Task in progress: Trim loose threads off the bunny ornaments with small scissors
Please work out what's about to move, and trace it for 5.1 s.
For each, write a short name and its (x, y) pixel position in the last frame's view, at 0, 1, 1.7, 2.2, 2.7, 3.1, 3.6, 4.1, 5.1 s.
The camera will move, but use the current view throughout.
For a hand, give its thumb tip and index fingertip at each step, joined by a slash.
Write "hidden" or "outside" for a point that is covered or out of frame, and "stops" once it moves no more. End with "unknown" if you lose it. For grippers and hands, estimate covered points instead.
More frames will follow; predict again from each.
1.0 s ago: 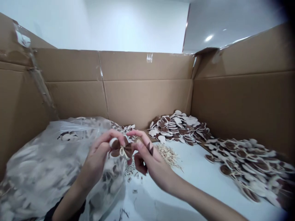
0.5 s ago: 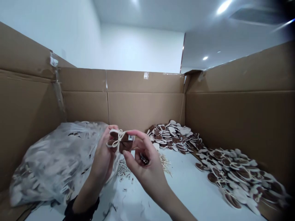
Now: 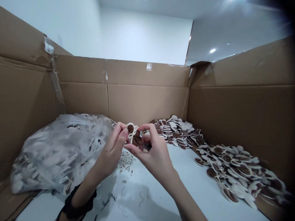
brown and white bunny ornament: (135, 136) (132, 135) (129, 132) (135, 134) (134, 135) (136, 136) (136, 142) (132, 142) (138, 152)
small black scissors: (147, 146) (142, 144) (137, 142) (143, 143) (148, 142) (149, 141) (148, 145) (150, 150) (159, 155)
cream string bow: (133, 133) hidden hidden hidden hidden hidden hidden hidden (141, 157)
small white label: (141, 134) hidden hidden hidden hidden hidden hidden hidden (125, 162)
left hand: (126, 127)/(129, 137) (127, 130)/(127, 140) (127, 132)/(127, 141) (136, 137)/(132, 141) (135, 138)/(135, 141) (139, 143)/(137, 135) (149, 151)/(144, 137) (137, 144)/(131, 140) (130, 139)/(127, 152)
right hand: (125, 145)/(138, 134) (138, 136)/(133, 134) (130, 133)/(131, 142) (135, 134)/(137, 143) (137, 132)/(138, 146) (137, 130)/(137, 142) (138, 134)/(138, 146) (138, 136)/(139, 153) (148, 142)/(147, 172)

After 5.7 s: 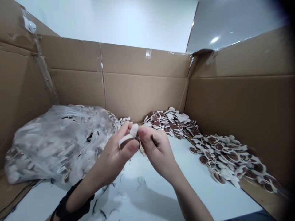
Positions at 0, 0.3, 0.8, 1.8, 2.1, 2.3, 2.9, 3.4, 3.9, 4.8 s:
brown and white bunny ornament: (130, 138) (131, 148) (110, 137) (129, 131) (126, 130) (122, 130) (127, 130) (163, 113) (124, 122) (128, 127)
small black scissors: (154, 141) (154, 140) (151, 166) (158, 119) (133, 134) (128, 134) (135, 135) (169, 119) (144, 137) (140, 136)
cream string bow: (152, 141) (158, 139) (169, 134) hidden hidden hidden hidden hidden hidden hidden
left hand: (141, 138)/(137, 144) (135, 129)/(133, 149) (117, 126)/(110, 146) (127, 120)/(128, 135) (121, 121)/(122, 133) (120, 121)/(118, 131) (125, 126)/(126, 133) (142, 134)/(145, 147) (123, 125)/(126, 123) (126, 133)/(126, 141)
right hand: (137, 129)/(144, 150) (134, 130)/(141, 151) (160, 125)/(167, 149) (158, 117)/(156, 111) (133, 142)/(131, 113) (129, 146)/(126, 116) (133, 138)/(130, 116) (168, 121)/(167, 105) (135, 137)/(130, 116) (133, 132)/(129, 129)

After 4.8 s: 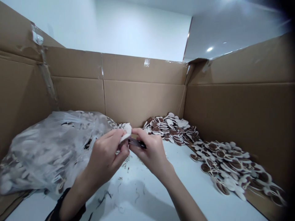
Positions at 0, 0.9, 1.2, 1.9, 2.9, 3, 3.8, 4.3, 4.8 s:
brown and white bunny ornament: (125, 134) (127, 141) (123, 132) (126, 133) (123, 130) (124, 131) (163, 129) (131, 144) (135, 143)
small black scissors: (137, 143) (197, 125) (140, 141) (139, 143) (149, 137) (150, 137) (194, 136) (152, 157) (153, 152)
left hand: (123, 140)/(123, 148) (126, 145)/(134, 156) (124, 136)/(123, 131) (126, 141)/(132, 141) (123, 134)/(130, 127) (124, 135)/(130, 129) (54, 115)/(66, 127) (121, 151)/(126, 146) (127, 149)/(124, 146)
right hand: (130, 139)/(126, 135) (175, 113)/(172, 113) (145, 140)/(142, 148) (136, 144)/(133, 151) (144, 129)/(146, 121) (131, 138)/(138, 124) (160, 134)/(171, 142) (138, 150)/(134, 148) (138, 147)/(139, 140)

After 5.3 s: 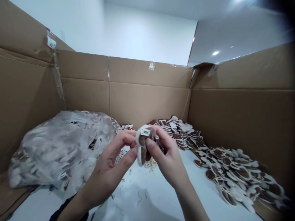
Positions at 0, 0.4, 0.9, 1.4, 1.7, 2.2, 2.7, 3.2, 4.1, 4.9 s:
brown and white bunny ornament: (145, 144) (144, 139) (149, 124) (149, 135) (145, 136) (139, 132) (127, 145) (126, 138) (124, 135) (114, 129)
small black scissors: (161, 147) (158, 154) (154, 132) (165, 144) (162, 146) (156, 139) (149, 146) (152, 140) (142, 150) (166, 142)
small white label: (146, 132) (133, 134) (139, 130) (146, 126) (140, 124) (143, 123) (138, 133) (133, 144) hidden (150, 139)
left hand: (137, 148)/(142, 157) (130, 142)/(127, 162) (106, 135)/(99, 161) (110, 131)/(107, 154) (102, 126)/(103, 151) (131, 136)/(132, 139) (123, 130)/(122, 143) (128, 130)/(129, 140) (127, 131)/(129, 142) (121, 122)/(114, 139)
right hand: (142, 140)/(140, 132) (137, 144)/(144, 148) (145, 125)/(149, 131) (149, 132)/(143, 133) (147, 138)/(140, 129) (140, 133)/(143, 138) (132, 140)/(139, 150) (141, 129)/(138, 146) (132, 139)/(139, 146) (153, 130)/(153, 145)

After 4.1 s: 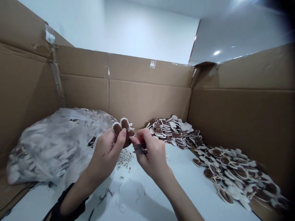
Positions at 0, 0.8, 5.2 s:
brown and white bunny ornament: (124, 133) (114, 127) hidden
small black scissors: (142, 148) (167, 141) (157, 125)
left hand: (127, 129)/(129, 140) (121, 119)/(113, 137) (97, 133)/(96, 131)
right hand: (132, 137)/(139, 144) (154, 128)/(153, 143) (152, 118)/(148, 122)

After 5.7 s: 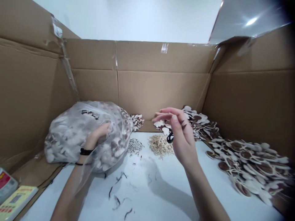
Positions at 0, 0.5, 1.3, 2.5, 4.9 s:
small black scissors: (176, 131) (169, 143) (161, 133) hidden hidden
right hand: (172, 115)/(161, 113) (156, 126)/(153, 131) (159, 124)/(154, 134) (153, 124)/(153, 134) (193, 106)/(186, 110)

